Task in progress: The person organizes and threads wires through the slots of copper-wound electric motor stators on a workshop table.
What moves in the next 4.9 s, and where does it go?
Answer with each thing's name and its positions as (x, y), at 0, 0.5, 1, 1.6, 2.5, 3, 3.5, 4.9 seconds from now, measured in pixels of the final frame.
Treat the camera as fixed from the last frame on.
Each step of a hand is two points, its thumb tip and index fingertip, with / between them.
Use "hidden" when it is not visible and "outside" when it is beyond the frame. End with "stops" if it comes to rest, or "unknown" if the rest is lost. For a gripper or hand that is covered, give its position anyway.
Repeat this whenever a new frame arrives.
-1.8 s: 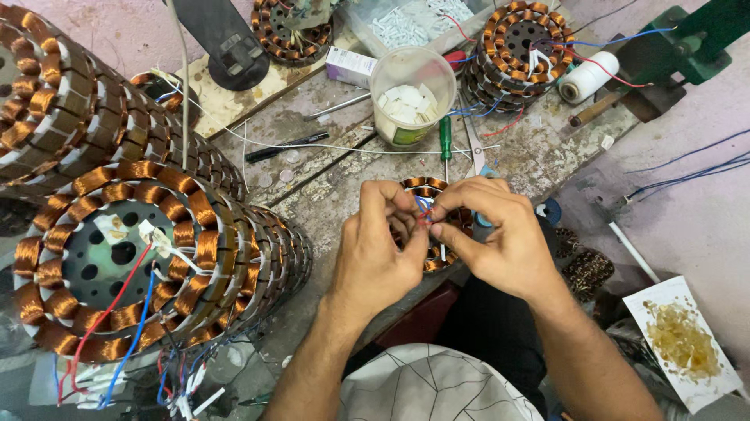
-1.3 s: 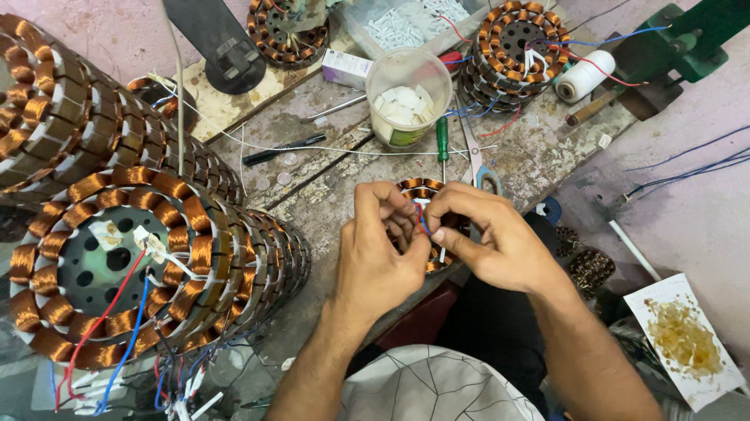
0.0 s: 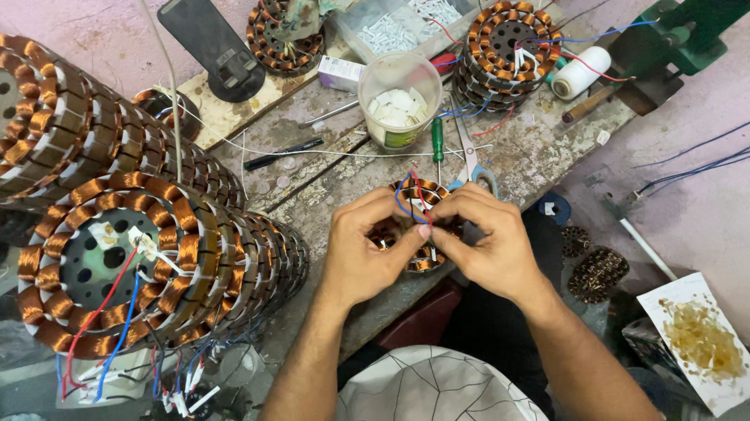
bunch of red, blue and black lead wires: (414, 201) (395, 184) (399, 180) (404, 176) (423, 182) (426, 173) (424, 175) (434, 166)
left hand: (421, 229)/(417, 216) (416, 214)/(407, 222) (418, 211)/(412, 222) (421, 207)/(414, 212) (427, 228)/(422, 216) (419, 215)/(419, 210) stops
right hand: (430, 232)/(436, 218) (431, 237)/(430, 219) (425, 237)/(429, 214) (429, 232)/(437, 187) (432, 230)/(450, 188) (430, 222)/(462, 187) (432, 220)/(481, 208) (435, 220)/(467, 195)

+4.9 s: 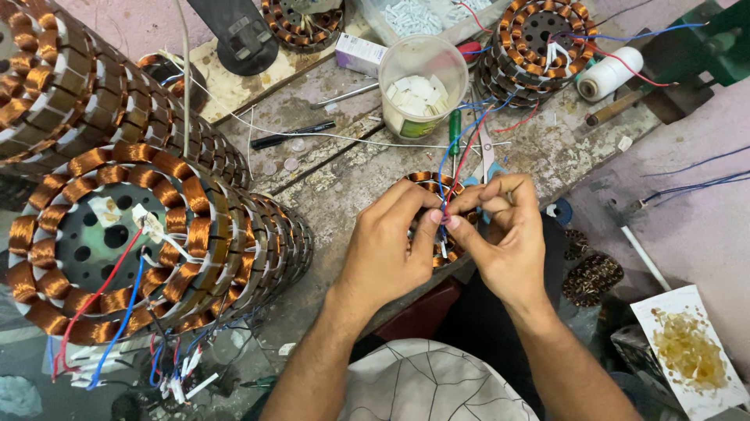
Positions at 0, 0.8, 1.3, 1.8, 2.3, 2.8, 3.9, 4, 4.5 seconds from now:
bunch of red, blue and black lead wires: (452, 164) (451, 175) (465, 186) (446, 195) (451, 188) (461, 184) (450, 196) stops
left hand: (434, 214)/(435, 209) (459, 231)/(440, 222) (458, 232)/(440, 222) (456, 240)/(436, 232) (450, 236)/(437, 228) (447, 240)/(435, 227) (436, 240)/(431, 230) stops
right hand: (447, 220)/(483, 196) (459, 201)/(457, 178) (495, 162)/(477, 142) (460, 184)/(466, 159) (468, 157)/(463, 162) (521, 163)/(500, 157) (469, 218)/(462, 207) (468, 217)/(463, 208) (461, 223)/(459, 213)

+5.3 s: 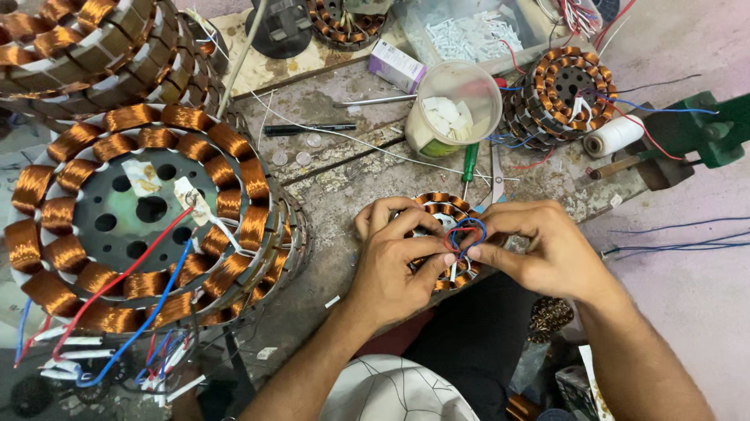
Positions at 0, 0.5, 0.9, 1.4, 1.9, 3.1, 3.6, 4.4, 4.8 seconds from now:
bunch of red, blue and black lead wires: (466, 230) (467, 232) (467, 233) (462, 232) (456, 228) (503, 297) (524, 300) (515, 287) (502, 285)
left hand: (454, 262)/(452, 252) (452, 263)/(449, 254) (452, 264)/(449, 254) (450, 264)/(447, 254) (449, 265)/(448, 255) (476, 289)/(502, 281) (478, 311)/(504, 306) (504, 318)/(514, 305) (492, 312)/(502, 302)
right hand: (475, 256)/(473, 247) (470, 256)/(482, 248) (470, 256)/(470, 246) (468, 250)/(466, 236) (460, 244)/(462, 227) (509, 303)/(505, 285) (531, 322)/(546, 318) (524, 321)/(529, 310) (515, 309)/(519, 274)

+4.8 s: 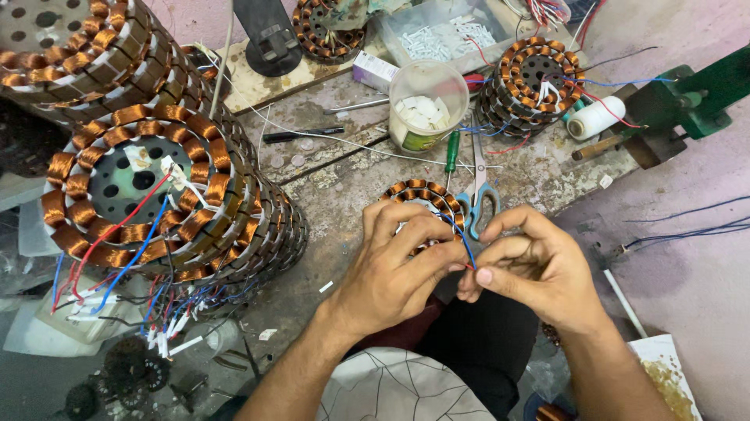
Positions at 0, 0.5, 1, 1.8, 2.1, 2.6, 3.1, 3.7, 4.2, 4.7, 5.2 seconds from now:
bunch of red, blue and black lead wires: (465, 247) (458, 248) (474, 225) (486, 204) (474, 192) (486, 196) (486, 206) (507, 206) (510, 214) (516, 226) (516, 236)
left hand: (453, 270)/(458, 257) (421, 253)/(424, 199) (433, 240)/(428, 220) (435, 243)/(436, 234) (450, 241)/(440, 234) (443, 243)/(451, 203) (446, 243)/(459, 220) (497, 215)/(500, 206) (500, 220)/(497, 211) (503, 232)/(506, 221) (501, 243)/(509, 233)
right hand: (484, 271)/(486, 238) (488, 276)/(481, 243) (522, 246)/(515, 227) (557, 190)/(535, 173) (515, 181)/(510, 162) (537, 181)/(531, 160) (557, 203)/(531, 177) (535, 210)/(536, 191) (536, 220)/(527, 201) (539, 235)/(531, 217) (537, 244)/(539, 230)

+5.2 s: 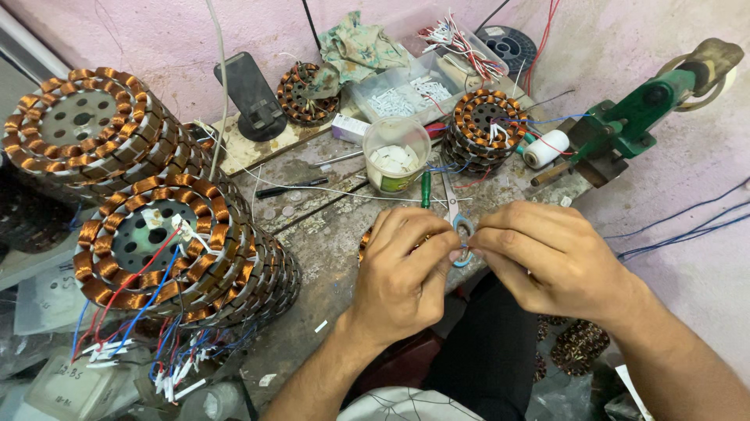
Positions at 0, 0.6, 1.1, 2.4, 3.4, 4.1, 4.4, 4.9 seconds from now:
bunch of red, blue and black lead wires: (463, 247) (462, 250) (463, 249) (450, 237) (421, 243) (404, 238) stops
left hand: (452, 254)/(454, 244) (448, 262)/(454, 247) (449, 253)/(452, 241) (439, 235)/(442, 225) (410, 253)/(406, 211) (399, 270)/(387, 200) (404, 271)/(394, 207) (405, 268)/(398, 230)
right hand: (483, 253)/(480, 239) (476, 258)/(473, 246) (481, 250)/(478, 237) (461, 236)/(458, 217) (441, 265)/(428, 232) (423, 249)/(414, 242) stops

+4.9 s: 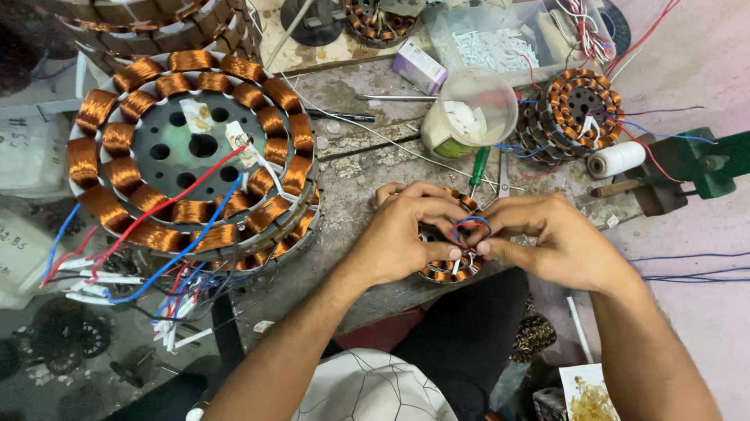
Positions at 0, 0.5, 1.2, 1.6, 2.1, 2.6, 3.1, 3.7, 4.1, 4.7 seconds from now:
bunch of red, blue and black lead wires: (469, 228) (470, 226) (479, 236) (482, 247) (472, 271) (468, 259) (472, 260) (467, 252) (461, 241) (478, 254)
left hand: (459, 263)/(466, 220) (461, 262)/(465, 222) (463, 259)/(462, 238) (460, 262)/(463, 243) (450, 266)/(461, 255) (449, 264)/(458, 254) (457, 266)/(458, 257) (455, 263)/(460, 245) (458, 262)/(456, 234) (465, 274)/(503, 198)
right hand: (485, 253)/(477, 242) (480, 245)/(476, 231) (478, 254)/(495, 235) (479, 252)/(500, 238) (486, 264)/(497, 265) (482, 257)/(493, 237) (483, 253)/(509, 229) (482, 252)/(479, 237) (479, 258)/(479, 243) (484, 278)/(504, 261)

